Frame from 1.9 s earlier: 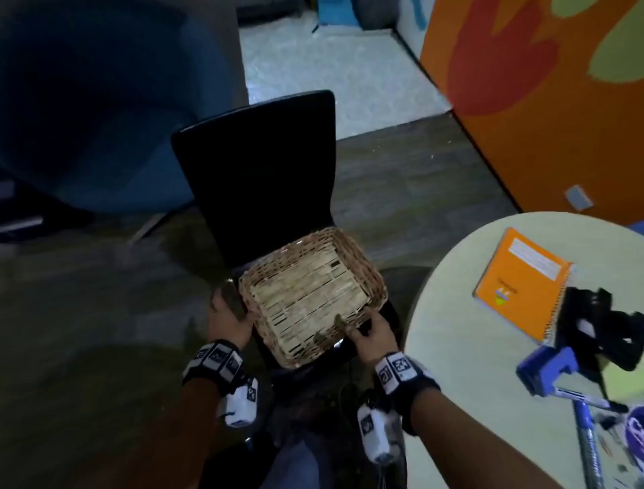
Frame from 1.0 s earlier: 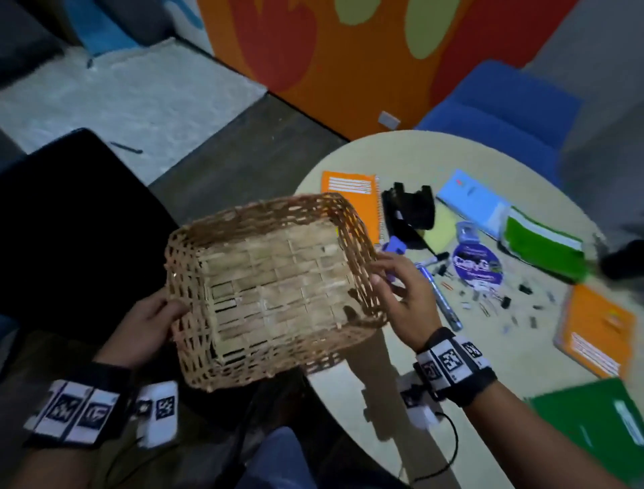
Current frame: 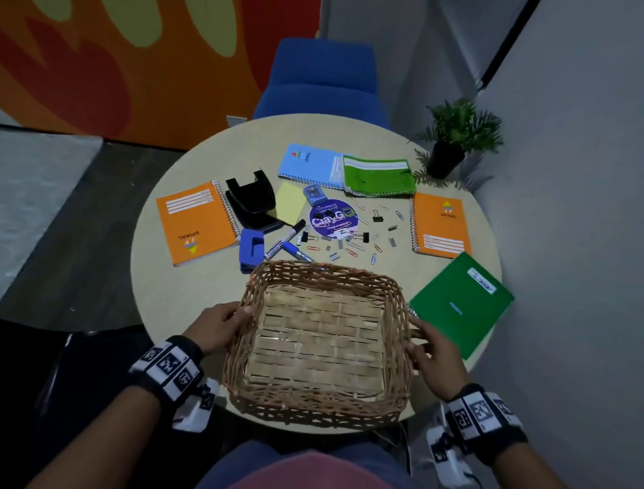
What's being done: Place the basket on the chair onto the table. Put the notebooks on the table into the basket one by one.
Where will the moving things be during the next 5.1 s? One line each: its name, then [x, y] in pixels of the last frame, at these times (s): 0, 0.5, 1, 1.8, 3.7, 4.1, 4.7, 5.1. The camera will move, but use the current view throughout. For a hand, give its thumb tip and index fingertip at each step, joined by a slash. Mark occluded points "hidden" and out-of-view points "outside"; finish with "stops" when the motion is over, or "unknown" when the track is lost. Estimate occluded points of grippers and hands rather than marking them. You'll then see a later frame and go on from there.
dark green notebook: [461, 305] [462, 305] [473, 315] [359, 334] [339, 285] stops
orange spiral notebook: [440, 225] [440, 225] [440, 225] [440, 225] [437, 226] [461, 240] [361, 340] [352, 352]
left hand: [251, 308]/[253, 317] [450, 275]/[441, 277] [457, 313]/[443, 318] [324, 355]/[327, 312] unknown
right hand: [406, 343]/[405, 319] [481, 330]/[487, 326] [476, 354]/[484, 351] [395, 351]/[403, 316] [460, 241]/[461, 250] [471, 248]/[467, 267] [398, 326]/[404, 280] [393, 334]/[381, 301]

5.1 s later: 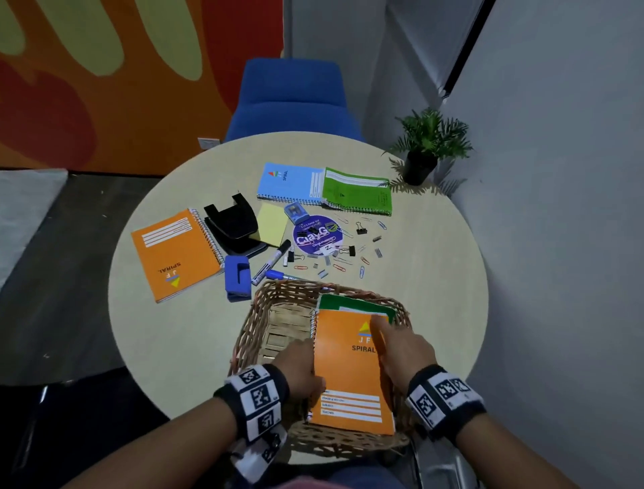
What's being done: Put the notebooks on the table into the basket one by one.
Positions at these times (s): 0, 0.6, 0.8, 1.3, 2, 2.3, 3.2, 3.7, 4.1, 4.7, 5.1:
orange spiral notebook: [350, 371] [351, 391] [351, 391] [351, 391] [351, 391] hidden hidden hidden hidden hidden hidden
orange spiral notebook: [178, 253] [178, 253] [178, 253] [165, 267] [264, 310] [352, 366] [315, 363] stops
light green spiral notebook: [357, 192] [357, 192] [357, 192] [357, 192] [357, 192] [357, 192] [357, 192] [356, 191] [357, 162] [367, 309] [358, 361]
left hand: [327, 379]/[316, 354] [267, 298]/[272, 297] [179, 263]/[182, 267] [151, 297]/[103, 287] [212, 318]/[222, 314] [312, 364]/[306, 371] [334, 208]/[335, 209] [334, 195]/[321, 204] [325, 159]/[330, 157] [328, 248]/[334, 254] [331, 344]/[345, 309]
right hand: [390, 348]/[374, 316] [314, 313]/[326, 304] [224, 273]/[232, 266] [179, 269]/[197, 266] [299, 321]/[299, 291] [384, 381]/[387, 356] [376, 232]/[383, 227] [381, 202]/[386, 209] [387, 190]/[385, 193] [392, 328]/[395, 320] [392, 389]/[383, 346]

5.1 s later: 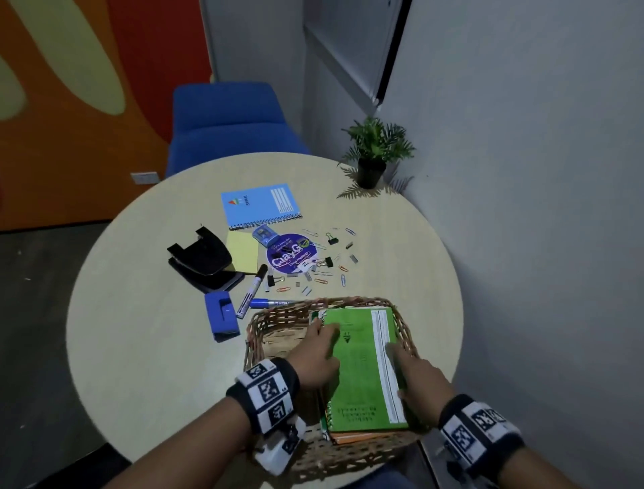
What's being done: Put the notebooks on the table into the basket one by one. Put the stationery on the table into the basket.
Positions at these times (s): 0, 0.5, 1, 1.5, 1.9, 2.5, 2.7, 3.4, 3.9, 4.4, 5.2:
black hole punch: [203, 260] [203, 260] [198, 254] [135, 243] [235, 348] [288, 405] [278, 404] stops
small blue hole punch: [221, 315] [221, 315] [221, 315] [221, 315] [221, 315] [221, 315] [221, 315] [196, 301] [270, 317] [298, 351] [290, 341]
black-capped white marker: [252, 290] [252, 290] [252, 290] [252, 290] [252, 290] [252, 290] [252, 290] [245, 303] [244, 276] [290, 285] [258, 316]
left hand: [337, 360]/[341, 321] [302, 299]/[299, 294] [222, 260]/[235, 259] [128, 264]/[124, 251] [196, 349]/[212, 347] [270, 380]/[286, 378] [259, 351]/[257, 356] [182, 304]/[186, 299] [262, 312]/[261, 313] [290, 334]/[289, 338] [226, 302]/[227, 296]
right hand: [402, 386]/[384, 347] [376, 389]/[366, 370] [391, 351]/[383, 329] [386, 397]/[377, 357] [389, 405]/[384, 372] [390, 406]/[382, 375] [367, 366]/[355, 333] [245, 291]/[249, 288] [255, 274]/[254, 270] [297, 296]/[298, 291] [265, 318]/[265, 316]

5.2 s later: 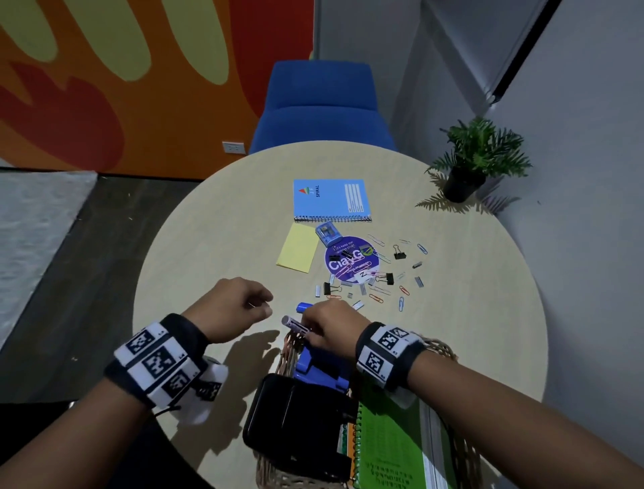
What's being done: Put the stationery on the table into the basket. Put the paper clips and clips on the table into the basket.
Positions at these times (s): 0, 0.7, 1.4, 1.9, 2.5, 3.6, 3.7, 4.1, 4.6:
blue marker: [305, 308] [321, 312] [344, 330] [327, 326] hidden [318, 337] stops
blue pencil sharpener: [328, 234] [328, 234] [334, 239] [305, 229] hidden [320, 371] stops
yellow sticky note pad: [299, 247] [299, 247] [299, 247] [299, 247] [299, 247] [309, 238] [304, 238] [377, 300] [326, 325]
left hand: [271, 306]/[274, 298] [290, 294]/[289, 295] [330, 247]/[332, 237] [318, 239]/[307, 216] [348, 368]/[317, 350] [308, 262]/[284, 244] [306, 260]/[290, 235] [342, 294]/[359, 289] [300, 341]/[304, 328]
right hand: [307, 331]/[308, 326] [346, 319]/[349, 311] [350, 346]/[345, 341] [328, 332]/[329, 327] [381, 347]/[379, 342] [440, 361]/[436, 352] [438, 362]/[436, 354] [382, 306]/[381, 258] [359, 322]/[353, 326]

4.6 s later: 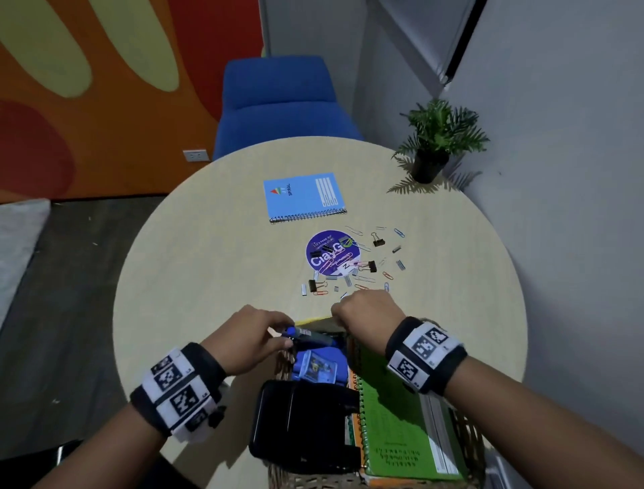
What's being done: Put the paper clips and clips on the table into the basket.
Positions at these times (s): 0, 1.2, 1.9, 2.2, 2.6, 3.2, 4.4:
yellow sticky note pad: [317, 322] [333, 323] stops
black binder clip: [313, 285] [315, 279] [382, 342] [391, 374] stops
black binder clip: [371, 266] [365, 265] [407, 338] [409, 353] [411, 374] stops
left hand: [293, 342]/[296, 328] [311, 284]/[317, 280] [398, 354]/[396, 337] [399, 353]/[401, 328] [299, 275]/[300, 268] [312, 283]/[310, 289] [403, 343]/[409, 337]
right hand: [348, 314]/[344, 318] [377, 270]/[372, 269] [409, 350]/[406, 337] [414, 365]/[407, 348] [413, 316]/[407, 304] [403, 266]/[397, 266] [410, 298]/[396, 294]

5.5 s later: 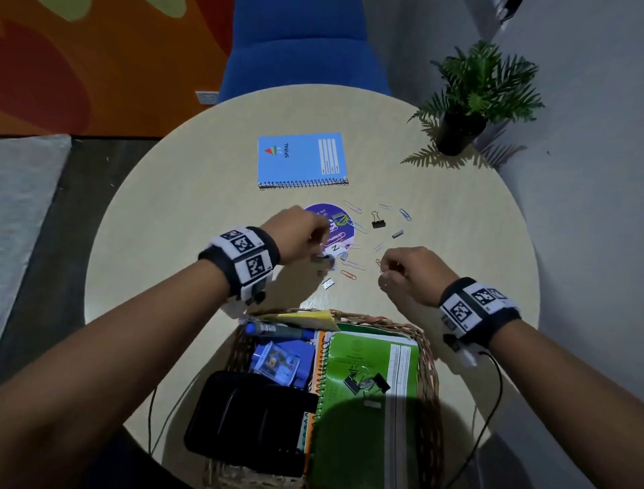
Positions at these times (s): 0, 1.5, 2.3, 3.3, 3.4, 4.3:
black binder clip: [318, 225] [318, 225] [318, 225] [318, 225] [318, 225] [343, 259]
left hand: [319, 246]/[320, 244] [294, 241]/[293, 240] [299, 242]/[301, 238] [304, 219]/[304, 219] [304, 219]/[300, 220] [346, 271]/[353, 261]
right hand: [389, 275]/[388, 276] [405, 254]/[397, 253] [414, 266]/[407, 268] [390, 232]/[388, 225] [380, 225]/[382, 215] [403, 253]/[396, 244]

